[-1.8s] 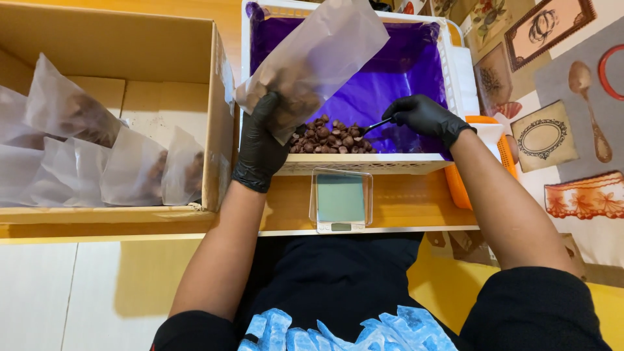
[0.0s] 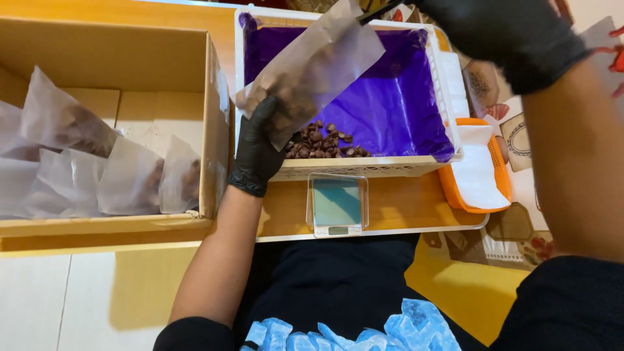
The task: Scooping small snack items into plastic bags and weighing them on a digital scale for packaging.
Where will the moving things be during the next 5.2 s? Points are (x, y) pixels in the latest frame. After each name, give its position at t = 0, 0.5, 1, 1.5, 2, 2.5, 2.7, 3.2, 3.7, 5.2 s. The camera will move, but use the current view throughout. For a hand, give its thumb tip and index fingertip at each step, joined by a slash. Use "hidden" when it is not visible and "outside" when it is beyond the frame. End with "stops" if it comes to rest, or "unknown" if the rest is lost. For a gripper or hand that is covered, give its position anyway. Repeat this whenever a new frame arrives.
translucent plastic bag of chocolate snacks: (307, 74) (308, 78) (307, 75) (305, 75) (306, 76) (287, 67) (292, 69) (280, 70) (285, 70) (311, 72)
black plastic spoon: hidden hidden (357, 40) (343, 63) (361, 49) (367, 65) (369, 70) (335, 127) (315, 121) (389, 21)
left hand: (278, 93)/(275, 81) (275, 104)/(282, 76) (272, 104)/(276, 96) (272, 108)/(278, 88) (272, 107)/(274, 96) (255, 99)/(265, 77) (229, 99)/(271, 75) (236, 88)/(264, 76) (241, 86)/(266, 77) (282, 107)/(286, 85)

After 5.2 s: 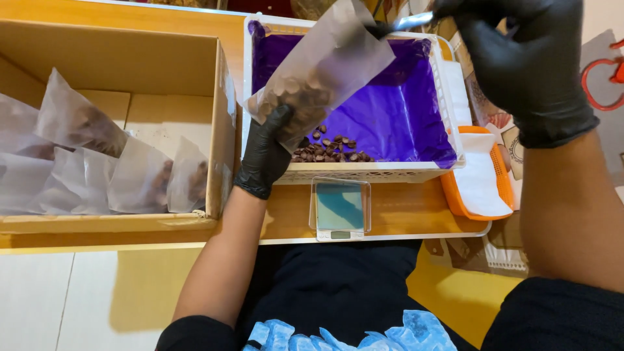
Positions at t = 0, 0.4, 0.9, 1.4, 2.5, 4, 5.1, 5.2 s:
translucent plastic bag of chocolate snacks: (319, 75) (320, 81) (309, 74) (302, 71) (305, 74) (307, 78) (374, 95) (400, 123)
black plastic spoon: (395, 26) (381, 39) (415, 15) (377, 155) (328, 116) hidden (453, 161) (453, 161)
left hand: (290, 108)/(294, 87) (292, 110)/(297, 90) (281, 110)/(281, 89) (264, 99)/(272, 87) (269, 107)/(272, 95) (268, 103)/(275, 90) (333, 130)/(334, 109) (351, 156)/(349, 130)
right hand: (442, 11)/(432, 22) (434, 16)/(420, 21) (507, 8)/(494, 15) (394, 149)/(388, 146) (343, 101)/(337, 97) unknown

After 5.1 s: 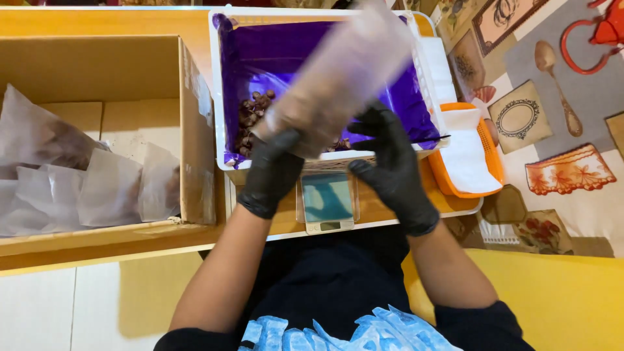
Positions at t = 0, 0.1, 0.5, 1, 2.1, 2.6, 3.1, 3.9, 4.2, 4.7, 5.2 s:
translucent plastic bag of chocolate snacks: (333, 83) (365, 109) (456, 137) (494, 159) (362, 188) (350, 182) (345, 178) (326, 200) stops
left hand: (296, 123)/(295, 101) (319, 148)/(315, 121) (323, 220)/(321, 205) (304, 248)/(313, 235) (350, 188)/(342, 173) (345, 183)/(334, 175) (330, 170)/(322, 174) (302, 203)/(285, 211) (271, 191)/(273, 196) (260, 200)/(268, 202) (263, 200)/(268, 204)
right hand: (344, 159)/(368, 101) (335, 159)/(359, 113) (418, 164)/(450, 141) (460, 179)/(499, 160) (360, 226)/(370, 184) (357, 215)/(366, 192) (371, 197)/(379, 168) (357, 194)/(362, 178) (380, 185)/(384, 174) (385, 187)/(391, 179) (385, 187)/(391, 179)

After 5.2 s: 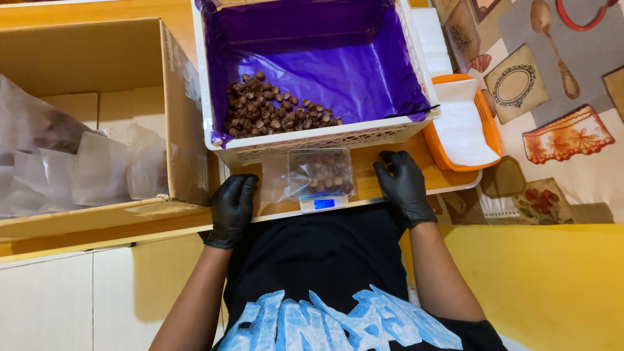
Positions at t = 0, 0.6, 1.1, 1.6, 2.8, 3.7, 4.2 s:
translucent plastic bag of chocolate snacks: (310, 175) (310, 175) (310, 175) (316, 154) (316, 117) (210, 65) (216, 70)
black plastic spoon: (417, 112) (417, 112) (417, 112) (417, 112) hidden hidden (316, 103)
left hand: (251, 176)/(257, 181) (252, 176)/(256, 181) (279, 179)/(274, 183) (325, 155)/(309, 159) (339, 176)/(309, 98) (257, 105)/(209, 81) (255, 109)/(210, 87)
right hand: (376, 161)/(382, 153) (375, 162)/(382, 152) (375, 161)/(382, 152) (383, 155)/(383, 138) (322, 133)/(324, 121) (393, 109)/(396, 109) (327, 104)/(319, 101)

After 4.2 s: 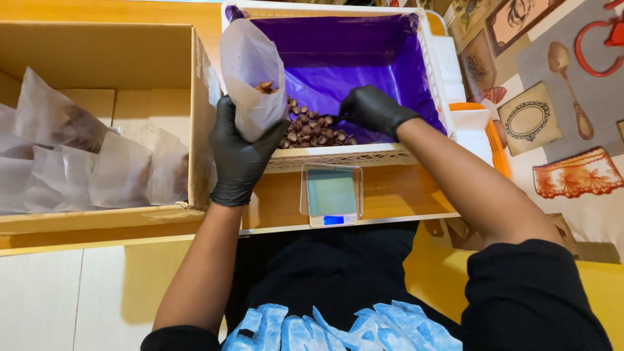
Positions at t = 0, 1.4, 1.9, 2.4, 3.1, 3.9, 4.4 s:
translucent plastic bag of chocolate snacks: (253, 81) (294, 80) (282, 75) (282, 74) (300, 86) (296, 90) (358, 128)
black plastic spoon: (338, 119) hidden (336, 130) (346, 103) (393, 20) (445, 137) (445, 137)
left hand: (287, 122)/(247, 98) (305, 127)/(273, 107) (306, 123)/(270, 107) (305, 124)/(268, 108) (305, 132)/(273, 116) (311, 136)/(281, 109) (383, 188)/(354, 123)

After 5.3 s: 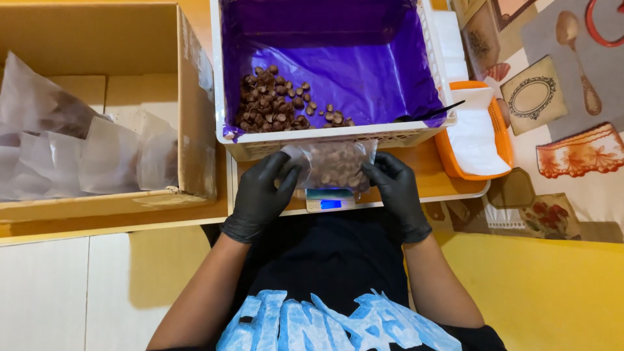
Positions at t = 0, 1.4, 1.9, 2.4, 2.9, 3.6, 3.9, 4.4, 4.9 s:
translucent plastic bag of chocolate snacks: (331, 165) (330, 167) (324, 173) stops
left hand: (296, 169)/(291, 164) (299, 167)/(296, 167) (291, 167)/(289, 165) (263, 163)/(265, 166) (264, 167)/(264, 167) stops
right hand: (358, 163)/(361, 157) (359, 167)/(365, 156) (366, 166)/(370, 155) (387, 162)/(394, 153) stops

